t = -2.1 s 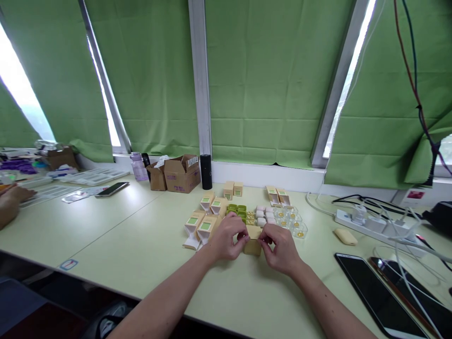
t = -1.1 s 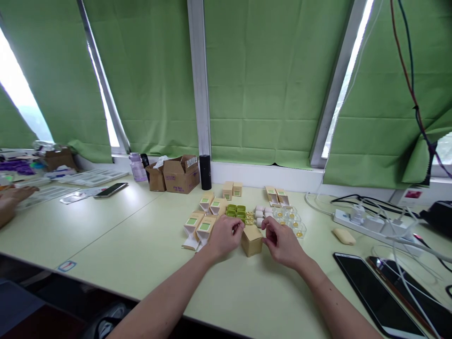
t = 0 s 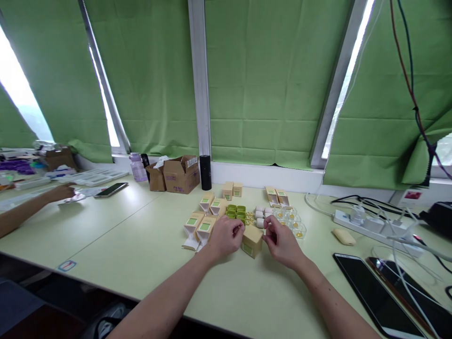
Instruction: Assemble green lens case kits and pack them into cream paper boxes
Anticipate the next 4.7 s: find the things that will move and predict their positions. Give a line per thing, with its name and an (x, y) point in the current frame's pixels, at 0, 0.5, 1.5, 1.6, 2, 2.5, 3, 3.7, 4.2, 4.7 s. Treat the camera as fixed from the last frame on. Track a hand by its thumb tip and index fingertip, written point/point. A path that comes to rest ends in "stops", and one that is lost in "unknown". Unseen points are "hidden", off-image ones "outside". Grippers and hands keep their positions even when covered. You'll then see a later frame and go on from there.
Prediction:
cream paper box: (252, 241) (253, 241) (253, 230) (249, 209) (238, 192) stops
left hand: (242, 228)/(240, 237) (240, 224)/(237, 235) (249, 231)/(262, 218) (245, 215)/(257, 200) (235, 193)/(244, 182) (237, 201)/(245, 190) (245, 206)/(243, 201) (247, 203)/(244, 197) (247, 203)/(243, 197) (249, 204)/(248, 197)
right hand: (267, 238)/(266, 231) (272, 247)/(266, 243) (268, 248)/(264, 243) (269, 248)/(264, 242) stops

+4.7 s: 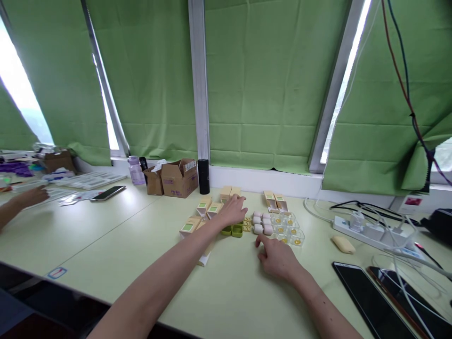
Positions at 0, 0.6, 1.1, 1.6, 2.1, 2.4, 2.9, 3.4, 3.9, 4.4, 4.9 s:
green plastic case shell: (237, 231) (237, 231) (237, 231) (237, 231) (240, 234) (244, 231) (252, 229) (253, 229) (253, 228) (251, 227) (249, 229)
left hand: (246, 209)/(246, 202) (233, 230)/(234, 235) (231, 236)/(233, 241) (227, 237)/(231, 242) (231, 237)/(233, 243) (231, 239)/(237, 243) (244, 237)/(248, 235) (243, 236)/(252, 225) (245, 235)/(250, 223) (244, 230)/(246, 225) (241, 227)/(242, 235)
right hand: (264, 257)/(258, 248) (260, 254)/(258, 248) (260, 253)/(258, 248) (259, 253)/(258, 248) (259, 248)/(257, 246) (258, 242)/(256, 232) (258, 235)/(257, 220) (258, 235)/(260, 220) (258, 237)/(259, 220) (256, 237)/(258, 219) (253, 238)/(253, 217)

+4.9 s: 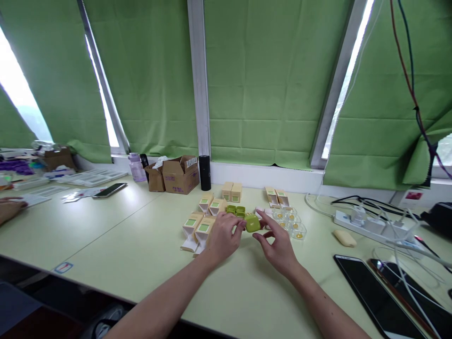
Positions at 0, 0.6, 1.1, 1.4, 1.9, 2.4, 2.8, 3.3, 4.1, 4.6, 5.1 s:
green plastic case shell: (252, 223) (255, 223) (256, 226) (254, 228) (244, 213) (244, 213) (242, 212) (243, 212) (248, 216) (250, 219) (252, 222)
small cream plastic insert: (251, 224) (251, 224) (251, 224) (251, 224) (251, 224) (251, 224) (252, 223) (259, 227) (265, 221) (263, 219) (261, 224)
left hand: (244, 221)/(245, 229) (244, 225)/(246, 230) (248, 233)/(253, 215) (252, 234)/(259, 219) (245, 217)/(245, 202) (245, 216)/(245, 202) (243, 216)/(242, 202) (243, 218)/(240, 204) (249, 223)/(246, 209) (252, 229)/(249, 212) (253, 232)/(251, 214)
right hand: (256, 232)/(256, 211) (255, 231)/(255, 217) (256, 229)/(254, 222) (259, 225)/(253, 225) (260, 234)/(251, 232) (251, 239)/(248, 231) (254, 238)/(247, 233) (262, 226)/(259, 225) (267, 218)/(264, 224) (264, 222)/(266, 218) (261, 226)/(259, 222)

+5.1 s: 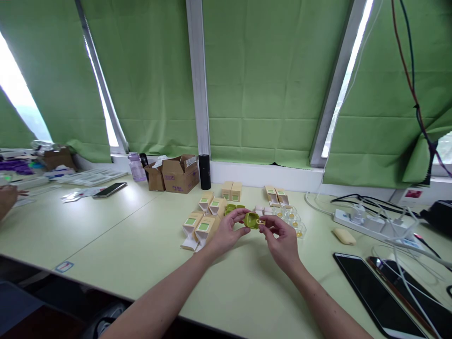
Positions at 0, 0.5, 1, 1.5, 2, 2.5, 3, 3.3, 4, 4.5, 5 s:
small cream plastic insert: (261, 222) (259, 223) (256, 225) hidden hidden hidden hidden hidden (249, 221) stops
left hand: (253, 231)/(250, 212) (253, 232)/(252, 214) (254, 235)/(254, 216) (255, 237)/(256, 219) (256, 239)/(257, 220) (255, 238)/(257, 219) (253, 232)/(252, 215) (255, 235)/(255, 216) (248, 225)/(249, 225) stops
right hand: (261, 224)/(259, 220) (263, 225)/(258, 221) (262, 226)/(256, 223) (261, 226)/(256, 227) (260, 227)/(255, 231) (259, 228)/(253, 227) (262, 232)/(257, 215) (260, 232)/(254, 215) (260, 232)/(256, 216) (259, 233)/(255, 220) (258, 233)/(255, 220)

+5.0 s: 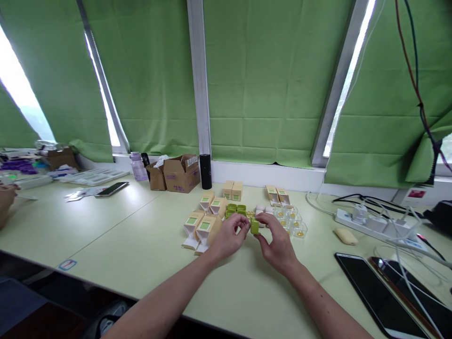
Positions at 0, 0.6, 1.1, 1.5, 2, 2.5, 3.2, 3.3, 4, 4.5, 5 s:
left hand: (250, 225)/(249, 228) (249, 224)/(248, 227) (249, 224)/(248, 228) (249, 224)/(247, 228) (248, 222)/(246, 227) (245, 221)/(245, 224) (251, 231)/(253, 215) stops

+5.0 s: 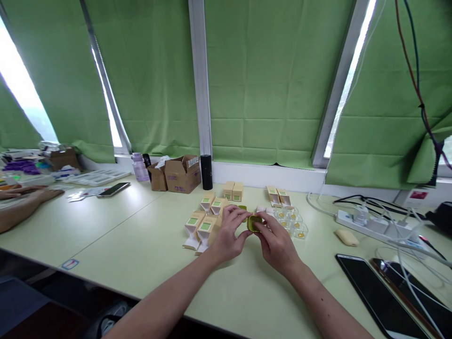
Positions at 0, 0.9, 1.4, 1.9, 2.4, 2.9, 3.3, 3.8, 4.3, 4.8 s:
green plastic case shell: (254, 223) (255, 223) (257, 220) (258, 220) (257, 227) (250, 218) (243, 211) stops
clear plastic lens case: hidden hidden hidden hidden hidden (286, 232) (284, 231) (282, 230) (263, 238) (262, 220)
left hand: (251, 229)/(255, 215) (251, 229)/(255, 215) (252, 229)/(254, 212) (248, 228)/(255, 214) (254, 232)/(259, 217) (253, 223)/(250, 213) (242, 212)/(244, 216) (239, 209)/(243, 214) stops
right hand: (260, 231)/(250, 222) (261, 230)/(251, 223) (261, 229)/(255, 219) (265, 218)/(262, 216) (264, 217)/(261, 222) (258, 232)/(256, 241) (270, 235)/(267, 234) (294, 235)/(289, 234) (269, 243)/(262, 229) (270, 222)/(262, 215)

